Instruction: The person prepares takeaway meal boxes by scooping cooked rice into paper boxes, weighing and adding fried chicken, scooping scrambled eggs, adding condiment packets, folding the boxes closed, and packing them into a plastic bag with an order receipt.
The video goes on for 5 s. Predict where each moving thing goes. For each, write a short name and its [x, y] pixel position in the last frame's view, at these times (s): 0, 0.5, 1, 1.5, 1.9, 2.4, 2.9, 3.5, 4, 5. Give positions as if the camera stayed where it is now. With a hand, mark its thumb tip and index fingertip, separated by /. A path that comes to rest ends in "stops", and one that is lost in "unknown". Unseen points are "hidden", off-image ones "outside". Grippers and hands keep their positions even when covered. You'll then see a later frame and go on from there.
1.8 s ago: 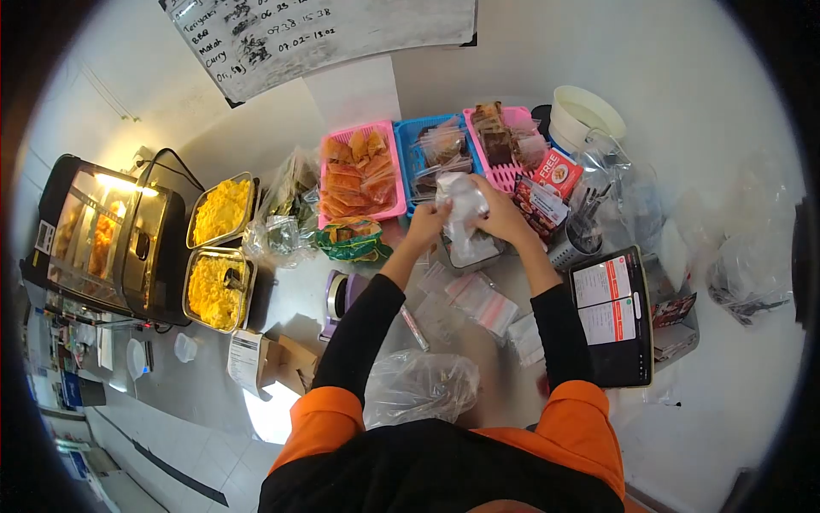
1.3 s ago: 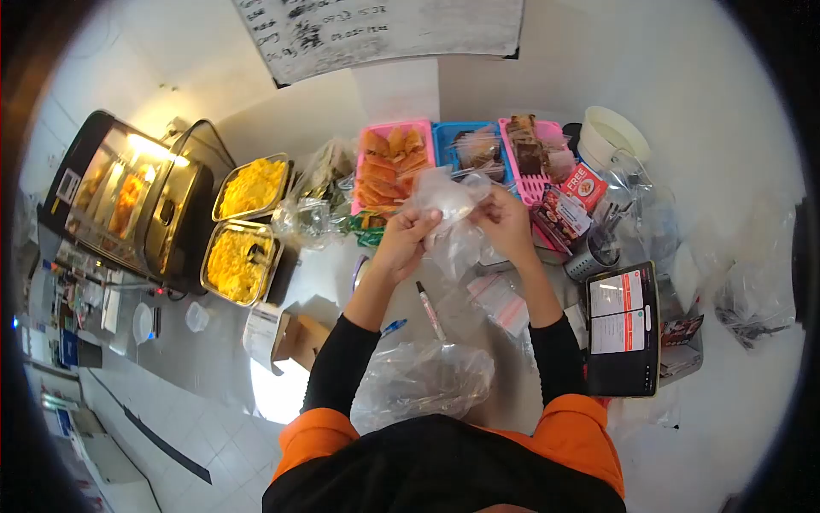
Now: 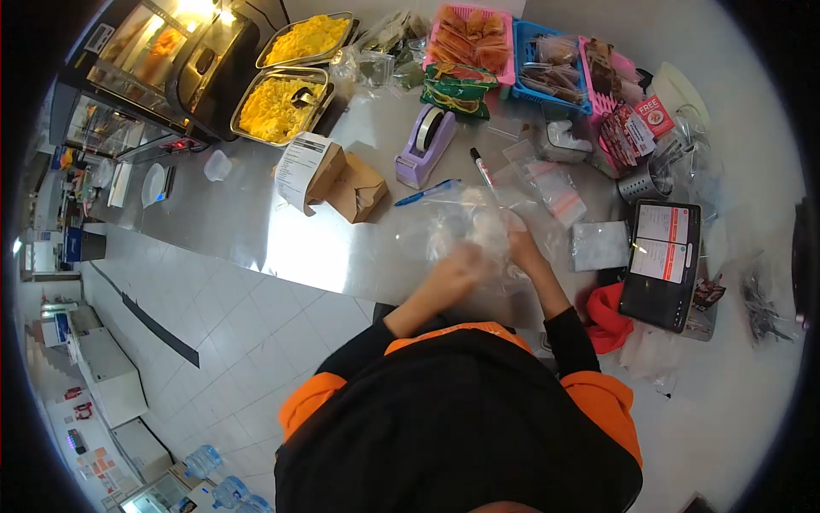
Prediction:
clear plastic carrier bag: [468, 244] [475, 223] [447, 263] [420, 269] [408, 230] stops
brown paper meal box with receipt: [311, 171] [311, 171] [311, 171] [311, 171] [311, 171] [315, 173] [311, 178] [295, 228] [279, 197] [477, 213]
plain brown paper meal box: [357, 189] [357, 189] [357, 189] [357, 189] [357, 189] [355, 187] [348, 178] [315, 197] [312, 184] [274, 214]
left hand: [474, 272]/[486, 262] [439, 239]/[435, 235] [456, 287]/[468, 264] [399, 298]/[409, 280] [269, 144]/[268, 136] [291, 152]/[300, 140] [285, 162]/[285, 150] [274, 229]/[260, 210] [267, 222]/[259, 168] [481, 248]/[460, 172]
right hand: [495, 231]/[490, 212] [521, 235]/[520, 199] [475, 269]/[465, 253] [454, 277]/[458, 274] [339, 222]/[362, 172] [321, 175]/[355, 149] [315, 179]/[368, 152] [324, 255]/[311, 181] [343, 209]/[319, 158] [485, 268]/[498, 177]

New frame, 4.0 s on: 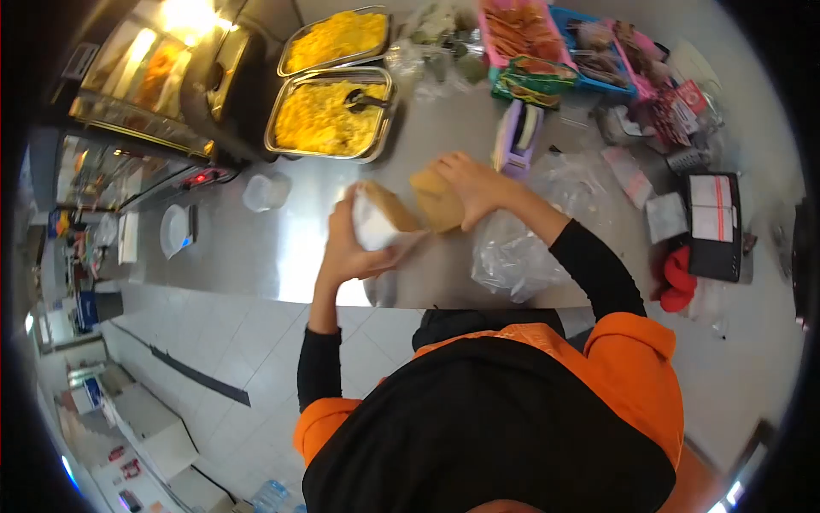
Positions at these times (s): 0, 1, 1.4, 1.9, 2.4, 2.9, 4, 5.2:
clear plastic carrier bag: [538, 237] [538, 237] [538, 237] [571, 255] [571, 255] [576, 258] [575, 222] [598, 245]
brown paper meal box with receipt: [382, 218] [585, 207] [579, 209] [579, 209] [579, 209] [563, 223] [549, 233] [606, 242]
plain brown paper meal box: [438, 199] [408, 241] [399, 238] [564, 252] [563, 256] [592, 268] [592, 268] [574, 277]
left hand: [390, 251]/[362, 187] [608, 241]/[589, 173] [410, 253]/[383, 200] [558, 266]/[519, 220] [547, 257]/[518, 228] [552, 268]/[528, 257] [610, 245]/[603, 218] [506, 335]/[522, 311]
right hand: [468, 221]/[430, 167] [610, 259]/[616, 175] [597, 294]/[613, 267] [549, 307]/[538, 300] [636, 234]/[647, 207] [582, 232]/[579, 204] [642, 194]/[646, 186] [670, 188]/[668, 160]

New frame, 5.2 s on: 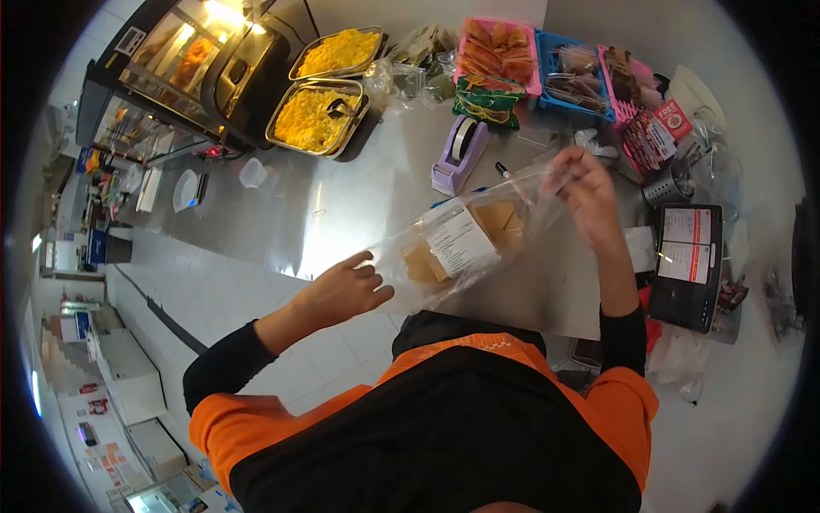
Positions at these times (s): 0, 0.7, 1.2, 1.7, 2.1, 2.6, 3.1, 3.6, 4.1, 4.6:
clear plastic carrier bag: [464, 237] [441, 231] [465, 231] [460, 266] [533, 255] [531, 231] [528, 233] [516, 241] [540, 229] [535, 226]
brown paper meal box with receipt: [471, 235] [479, 229] [483, 225] [477, 267] [557, 240] [536, 247] stops
plain brown paper meal box: [425, 262] hidden hidden hidden hidden [500, 206] [500, 206] [500, 206] hidden hidden
small bag tie: hidden hidden hidden hidden hidden hidden [647, 132] [551, 241] [528, 224] [525, 228]
left hand: [368, 308]/[385, 289] [511, 210]/[516, 183] [476, 227]/[450, 190] [476, 265]/[453, 271] [534, 243]/[556, 236] [536, 237]/[540, 230] [523, 246]/[540, 238] [520, 250]/[527, 240] [533, 219]/[525, 192] [519, 230]/[519, 203]
right hand: [560, 182]/[560, 152] [455, 228]/[484, 179] [414, 246]/[423, 208] [507, 257]/[488, 256] [559, 327]/[541, 341] [631, 141]/[630, 138] [650, 129]/[654, 130] [547, 250]/[552, 249] [531, 249]/[533, 235] [527, 245]/[532, 233]

